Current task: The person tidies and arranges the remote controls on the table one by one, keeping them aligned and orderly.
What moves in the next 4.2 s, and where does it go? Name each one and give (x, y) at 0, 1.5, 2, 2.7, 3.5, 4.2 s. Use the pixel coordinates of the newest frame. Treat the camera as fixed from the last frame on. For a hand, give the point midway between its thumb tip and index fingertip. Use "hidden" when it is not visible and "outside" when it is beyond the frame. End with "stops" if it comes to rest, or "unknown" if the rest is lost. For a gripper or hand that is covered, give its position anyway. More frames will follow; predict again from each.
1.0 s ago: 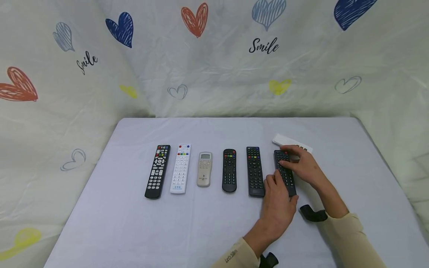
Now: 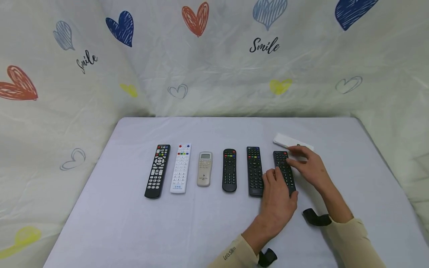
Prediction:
left hand: (294, 179) (289, 144) (287, 142) stops
right hand: (295, 154) (322, 149) (320, 151) (320, 151) (319, 149) (320, 147)

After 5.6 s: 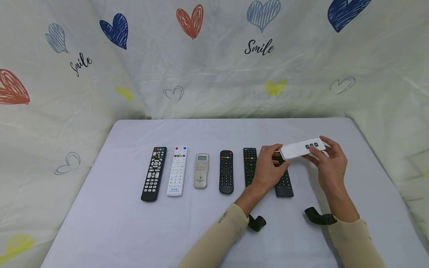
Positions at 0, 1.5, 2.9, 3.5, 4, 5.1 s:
slim white remote with three dark buttons: (302, 148) (305, 155) (308, 162) (310, 164) (310, 166) (309, 171)
left hand: (292, 153) (306, 165) (315, 174) (316, 177) (317, 177) (315, 181)
right hand: (321, 141) (319, 143) (319, 147) (319, 149) (318, 150) (313, 155)

